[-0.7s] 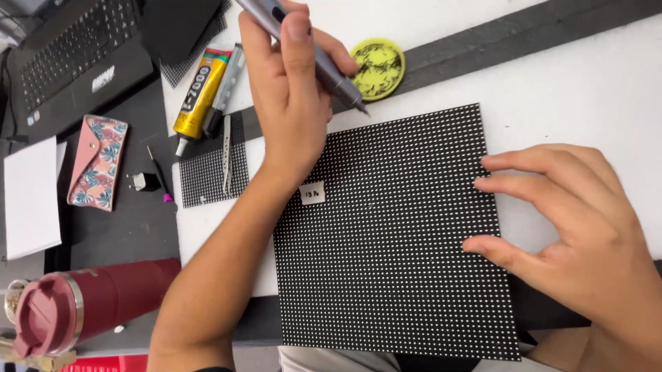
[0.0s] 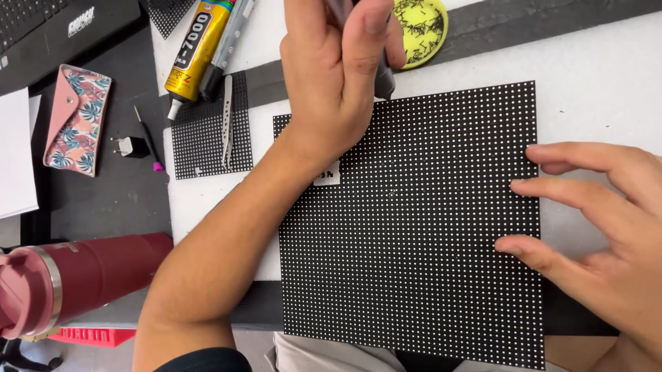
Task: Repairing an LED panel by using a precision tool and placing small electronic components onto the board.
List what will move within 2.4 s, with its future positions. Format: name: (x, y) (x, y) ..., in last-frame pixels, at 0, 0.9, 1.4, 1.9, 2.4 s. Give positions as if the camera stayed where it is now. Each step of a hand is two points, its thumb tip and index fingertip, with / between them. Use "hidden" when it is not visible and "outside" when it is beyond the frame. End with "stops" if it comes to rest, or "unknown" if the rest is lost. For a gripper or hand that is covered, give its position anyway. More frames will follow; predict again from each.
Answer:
gray pen-shaped precision screwdriver: (344, 14) (356, 28) (360, 32) (362, 34) (364, 36)
left hand: (371, 6)/outside (387, 21)/(376, 22) (395, 23)/(375, 28) (398, 28)/(376, 33) (401, 30)/(375, 35)

